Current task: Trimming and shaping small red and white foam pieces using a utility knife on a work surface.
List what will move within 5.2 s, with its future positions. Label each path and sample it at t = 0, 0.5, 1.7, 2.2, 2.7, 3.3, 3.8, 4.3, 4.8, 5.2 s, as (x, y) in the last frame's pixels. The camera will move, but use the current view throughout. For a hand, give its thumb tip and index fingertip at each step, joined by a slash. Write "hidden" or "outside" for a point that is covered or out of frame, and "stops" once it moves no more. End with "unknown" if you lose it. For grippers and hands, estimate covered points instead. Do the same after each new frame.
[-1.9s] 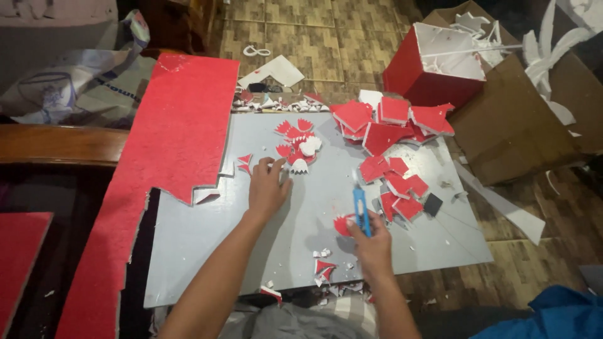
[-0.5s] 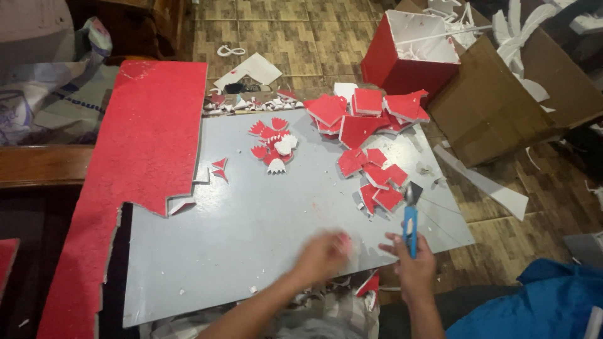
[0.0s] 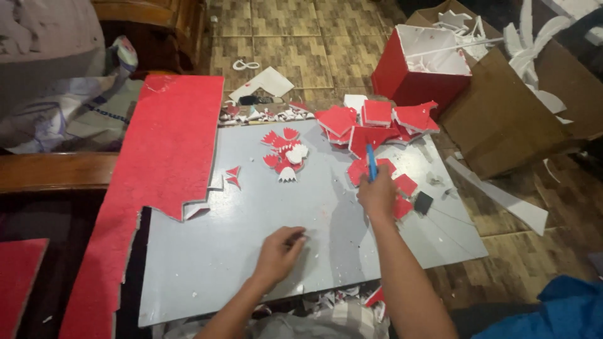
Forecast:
blue utility knife: (371, 162) (352, 193) (294, 221) (291, 219) (288, 214) (290, 213) (290, 209) (287, 214) (285, 215) (291, 209)
small red foam piece: (358, 171) (325, 200) (288, 192) (289, 193) (290, 194) (289, 193) (289, 192) (286, 194) stops
left hand: (303, 243)/(304, 233) (307, 220)/(303, 209) (278, 203)/(276, 196) (278, 201)/(278, 196) (279, 202)/(279, 196) (283, 202)/(281, 198) (285, 204)/(281, 199) (281, 205)/(281, 203) (281, 206)/(281, 208) (285, 207)/(282, 199)
right hand: (365, 177)/(371, 178) (332, 208)/(342, 204) (298, 242)/(296, 212) (295, 236)/(296, 210) (292, 229)/(295, 206) (295, 229)/(297, 206) (295, 224)/(295, 202) (291, 230)/(291, 206) (287, 228)/(288, 205) (293, 223)/(293, 203)

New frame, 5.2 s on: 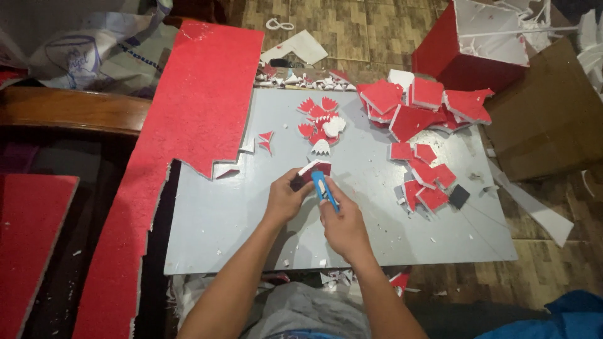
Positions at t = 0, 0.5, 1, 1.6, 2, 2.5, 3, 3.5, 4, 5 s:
blue utility knife: (323, 188) (320, 193) (318, 191) (317, 193) (317, 191) (316, 196) (350, 186) (358, 168) (335, 192) (325, 199)
small red foam piece: (312, 172) (308, 170) (311, 172) (311, 173) (314, 174) (314, 175) (314, 173) (334, 187) (320, 166) (321, 168)
left hand: (312, 184)/(310, 176) (307, 177)/(308, 174) (306, 179)/(307, 176) (309, 181)/(307, 181) (310, 183)/(309, 181) (311, 183)/(310, 182) (311, 180)/(307, 172) (330, 190)/(327, 182) (312, 172)/(310, 166) (311, 173)/(311, 167)
right hand: (324, 204)/(325, 182) (322, 208)/(322, 186) (320, 206)/(320, 185) (318, 207)/(319, 186) (320, 206)/(321, 185) (318, 211)/(319, 189) (340, 200)/(341, 194) (341, 186)/(350, 177) (334, 212)/(340, 187) (328, 216)/(331, 191)

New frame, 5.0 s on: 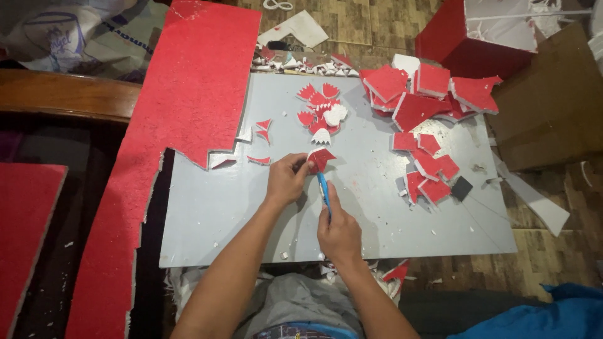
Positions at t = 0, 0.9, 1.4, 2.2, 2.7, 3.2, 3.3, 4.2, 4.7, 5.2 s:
blue utility knife: (324, 191) (321, 177) (321, 176) (345, 190) (338, 192) (345, 189) (348, 190) (331, 188) (326, 182) (326, 180)
right hand: (328, 209)/(331, 183) (328, 198)/(331, 175) (328, 198)/(331, 175) (345, 210)/(351, 182) (341, 209)/(345, 184) (347, 205)/(352, 182) (350, 207)/(354, 183) (333, 204)/(338, 178) (330, 197)/(335, 172) (329, 195)/(334, 171)

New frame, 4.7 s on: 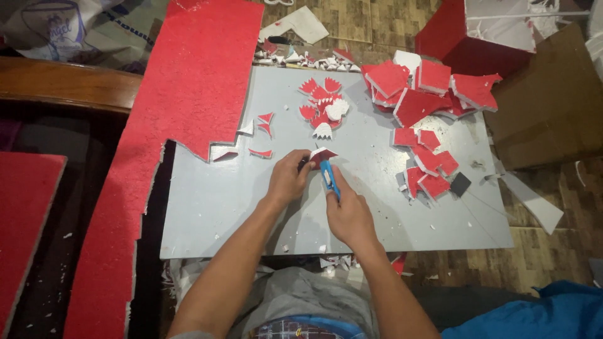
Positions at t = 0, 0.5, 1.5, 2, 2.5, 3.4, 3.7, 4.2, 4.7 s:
blue utility knife: (329, 177) (328, 175) (328, 173) (335, 177) (333, 175) (368, 183) (369, 184) (373, 181) (357, 157)
right hand: (333, 192)/(337, 167) (332, 189)/(336, 166) (334, 185)/(335, 164) (339, 192)/(339, 172) (339, 188)/(335, 168) (367, 198)/(373, 179) (365, 197)/(372, 181) (364, 195)/(366, 186) (340, 170)/(347, 165)

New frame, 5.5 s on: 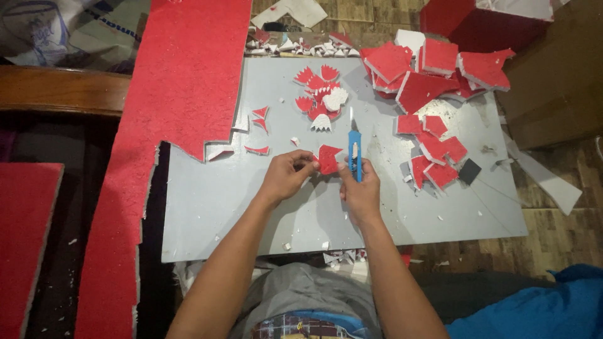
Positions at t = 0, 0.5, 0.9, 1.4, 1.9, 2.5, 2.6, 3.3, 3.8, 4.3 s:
blue utility knife: (355, 152) (360, 180) (332, 183) (330, 179) (324, 169) (324, 171) (326, 173) (342, 184) (335, 176) (341, 201)
right hand: (343, 164)/(346, 161) (360, 197)/(366, 172) (340, 203)/(338, 176) (338, 205)/(336, 177) (334, 196)/(332, 170) (335, 198)/(331, 171) (337, 202)/(334, 175) (351, 205)/(349, 179) (342, 200)/(343, 176) (349, 242)/(350, 208)

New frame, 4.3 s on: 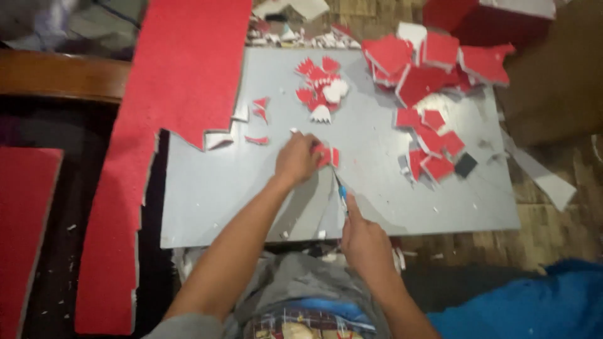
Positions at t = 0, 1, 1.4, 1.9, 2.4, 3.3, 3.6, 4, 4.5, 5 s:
blue utility knife: (342, 193) (364, 164) (350, 179) (335, 173) (355, 168) (337, 168) (334, 170) (335, 172) (333, 167) (333, 165)
small red foam piece: (325, 155) (303, 156) (320, 148) stops
left hand: (318, 158)/(315, 151) (299, 158)/(296, 152) (316, 152)/(311, 145) (315, 151)/(312, 144) (312, 149)/(310, 142) (311, 149)/(311, 141) (312, 148)/(311, 141) (313, 148)/(312, 141) (316, 151)/(314, 146) (315, 152)/(316, 150)
right hand: (349, 233)/(351, 200) (362, 177)/(357, 176) (352, 193)/(356, 167) (339, 190)/(343, 163) (357, 187)/(363, 156) (342, 186)/(345, 162) (340, 187)/(343, 163) (340, 188)/(342, 163) (339, 183)/(339, 159) (339, 181)/(338, 159)

